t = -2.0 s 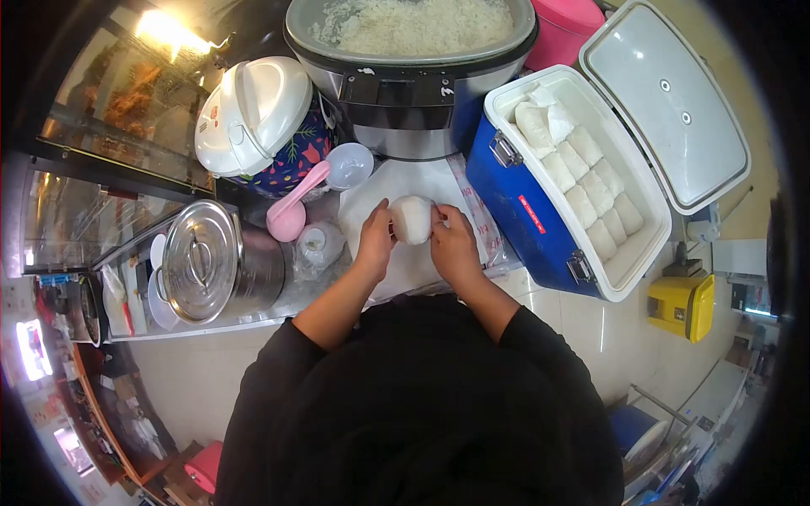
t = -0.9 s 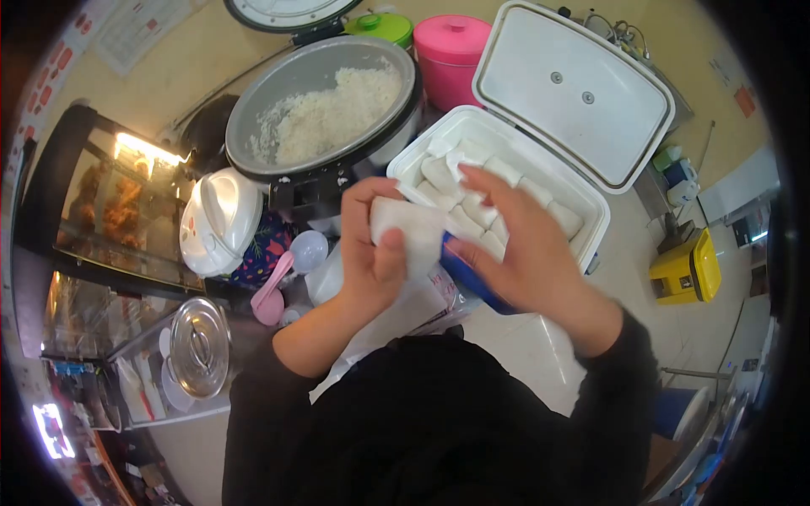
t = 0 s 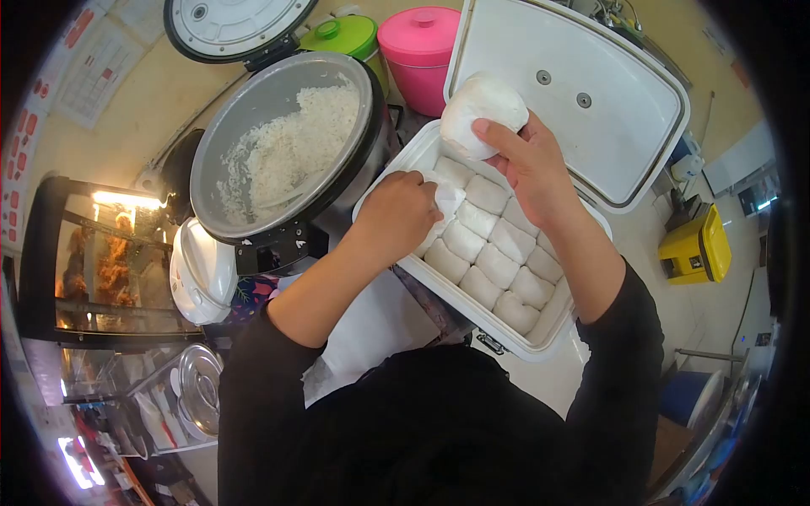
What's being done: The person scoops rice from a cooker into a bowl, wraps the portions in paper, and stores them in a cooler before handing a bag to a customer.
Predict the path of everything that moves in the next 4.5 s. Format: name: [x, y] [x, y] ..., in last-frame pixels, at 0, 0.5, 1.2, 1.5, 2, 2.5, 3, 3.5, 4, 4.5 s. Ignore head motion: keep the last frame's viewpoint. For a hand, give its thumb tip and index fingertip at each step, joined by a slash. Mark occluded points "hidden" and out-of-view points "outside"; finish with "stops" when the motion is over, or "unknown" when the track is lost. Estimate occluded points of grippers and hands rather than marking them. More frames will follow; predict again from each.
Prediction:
paper-wrapped rice portion: [483, 114] [485, 117] [435, 180] [422, 193] [437, 201] [415, 188] [364, 182] hidden hidden hidden
paper-wrapped rice portion: [437, 211] [437, 217] [413, 218] [408, 232] [404, 226] [400, 219] [400, 219] [400, 219] [400, 219] hidden
white rice paddle: hidden hidden hidden hidden hidden [299, 188] [299, 188] [307, 190] [261, 125] hidden
left hand: [435, 217]/[430, 194] [419, 236]/[445, 198] [388, 231]/[415, 202] [384, 236]/[407, 199] [430, 222]/[432, 181] [277, 338]/[258, 314] [289, 368]/[264, 367] [312, 365]/[274, 343] [262, 366]/[286, 349] [257, 364]/[280, 343]
right hand: [480, 122]/[480, 107] [480, 123]/[482, 108] [430, 205]/[441, 167] [429, 214]/[431, 181] [442, 216]/[429, 188] [431, 205]/[415, 169] [285, 157]/[284, 162] [270, 201]/[295, 200] [282, 111]/[271, 115] [300, 140]/[293, 144]

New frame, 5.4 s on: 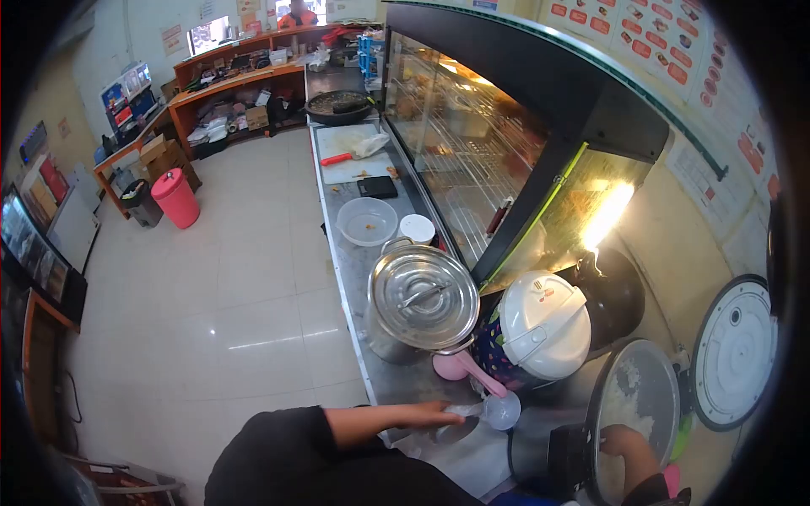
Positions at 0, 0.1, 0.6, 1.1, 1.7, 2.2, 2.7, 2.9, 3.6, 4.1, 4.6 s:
left hand: [461, 421]/[460, 415] [464, 426]/[457, 417] [344, 430]/[355, 423] [168, 295]/[176, 296] [201, 401]/[203, 411] [159, 273]/[159, 277] [177, 187]/[175, 192] [180, 168]/[178, 172] [227, 119]/[227, 122] [252, 92]/[254, 95] [273, 79]/[272, 82]
right hand: [601, 447]/[603, 439] [626, 431]/[633, 421] [394, 495]/[371, 493] [192, 274]/[187, 265] [200, 193]/[198, 196] [267, 198]/[268, 201] [251, 153]/[250, 156] [254, 134]/[255, 135] [289, 73]/[290, 73] [314, 72]/[322, 72] [312, 71]/[326, 67]

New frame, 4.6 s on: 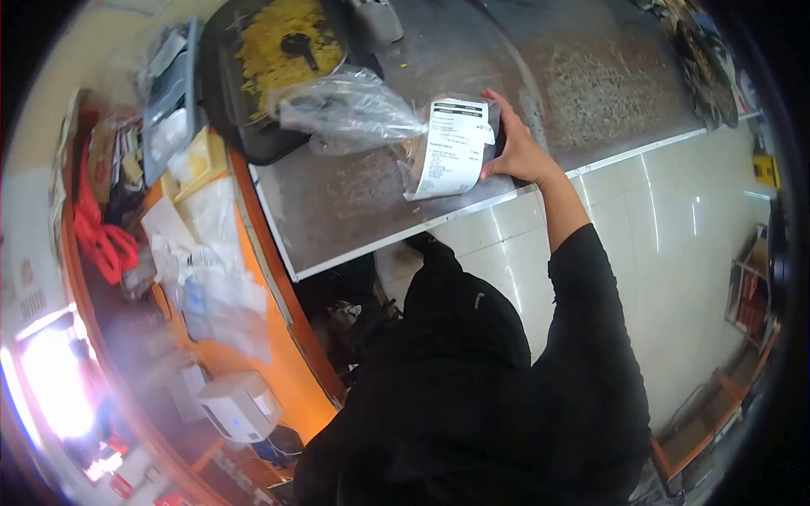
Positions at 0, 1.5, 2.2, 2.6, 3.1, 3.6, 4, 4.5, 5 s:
plastic takeaway bag with receipt: [440, 144] [106, 328] [104, 409] hidden hidden hidden hidden hidden hidden
left hand: [368, 385]/[368, 380] [338, 379]/[345, 377] [370, 412]/[379, 410] [417, 393]/[426, 395] [406, 360]/[406, 360] [582, 271]/[576, 270] [726, 284]/[722, 283] [758, 240]/[756, 242] unknown
right hand: [481, 174]/[488, 92] [123, 341]/[102, 308] [121, 423]/[108, 406] [176, 377]/[162, 363] [521, 368]/[518, 359] [686, 312]/[684, 305] [739, 275]/[744, 260] unknown

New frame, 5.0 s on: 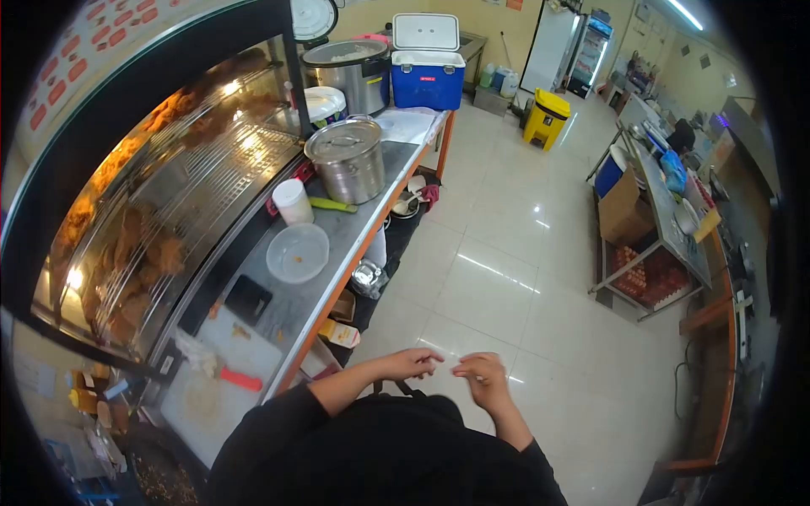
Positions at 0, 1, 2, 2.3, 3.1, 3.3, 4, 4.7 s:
white rice paddle: hidden hidden [346, 84] [346, 84] [342, 75] [334, 82] [361, 76] hidden
small plastic-lined bowl: hidden [384, 118] [398, 109] [384, 116] [374, 103] [374, 109] [363, 59] [353, 31]
molded portion of white rice: hidden hidden hidden hidden hidden hidden [364, 71] [347, 35]
left hand: [433, 369]/[442, 363] [392, 126]/[377, 128] [389, 116]/[388, 121] [370, 125]/[374, 129] [360, 109]/[363, 117] [361, 114]/[363, 124] [352, 63]/[346, 70] [340, 34]/[341, 36]
right hand: [462, 371]/[457, 372] [451, 86]/[447, 83] [359, 46]/[355, 49] [346, 74]/[343, 77] [340, 67]/[336, 68] [340, 68]/[334, 74] [362, 63]/[359, 72] [360, 26]/[349, 25]

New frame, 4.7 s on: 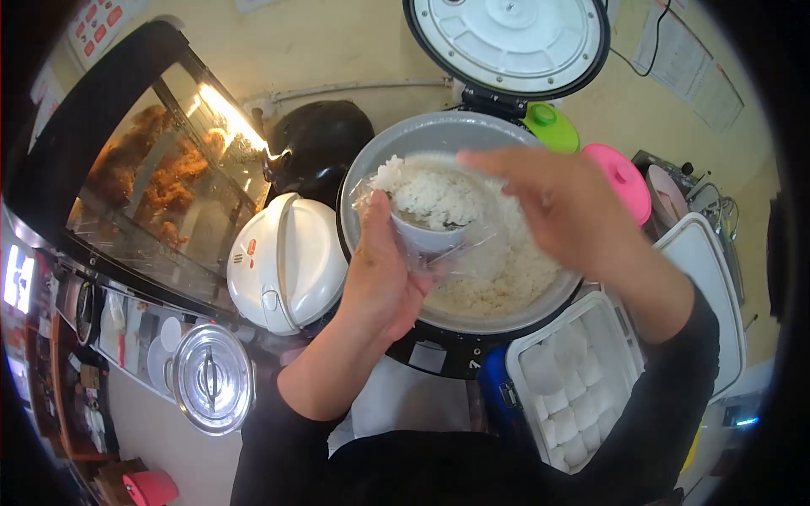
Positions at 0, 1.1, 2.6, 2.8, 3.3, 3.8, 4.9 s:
white rice paddle: hidden [425, 248] [472, 273] [507, 217] [493, 240] [518, 201] [445, 227]
small plastic-lined bowl: [429, 218] [268, 280] [284, 272] [352, 255] [474, 255] [445, 227] [425, 227]
molded portion of white rice: [433, 197] [266, 269] [277, 259] [355, 239] [481, 232] [467, 225] [436, 229]
left hand: [375, 190]/[427, 181] [194, 279]/[217, 254] [210, 274]/[244, 238] [277, 249]/[335, 219] [451, 225]/[470, 202] [451, 225]/[423, 180] [414, 246]/[384, 185]
right hand: [533, 197]/[475, 163] [437, 232]/[420, 229] [484, 260]/[465, 265] [534, 220]/[500, 205] [552, 302]/[518, 260] [568, 255]/[547, 200] [504, 265]/[453, 236]

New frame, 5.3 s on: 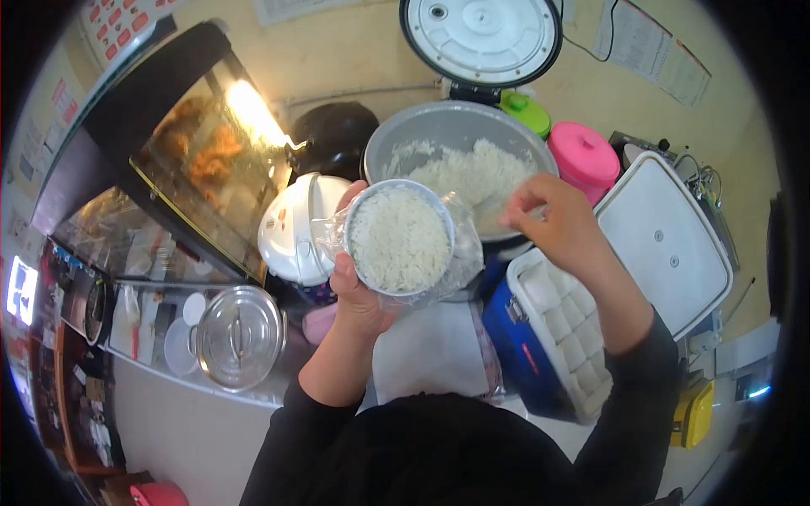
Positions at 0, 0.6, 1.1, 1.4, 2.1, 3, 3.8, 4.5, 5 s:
small plastic-lined bowl: [400, 239] [427, 340] [431, 353] [428, 350] [414, 359] [346, 352] stops
molded portion of white rice: [400, 239] hidden hidden hidden hidden [409, 365] [409, 365] [409, 365] hidden
left hand: [338, 256]/[366, 186] [433, 357]/[427, 324] [432, 376]/[442, 348] [427, 369]/[430, 353] [411, 353]/[407, 343] [382, 403]/[381, 398] [407, 396]/[409, 386] [423, 366]/[394, 327] [390, 365]/[397, 349]
right hand: [519, 216]/[515, 212] [466, 396]/[447, 386] [448, 404]/[439, 392] [443, 406]/[438, 397] [442, 401]/[439, 399] [462, 392]/[462, 387] [466, 354]/[466, 359] [438, 331]/[442, 315] [462, 371]/[445, 368]

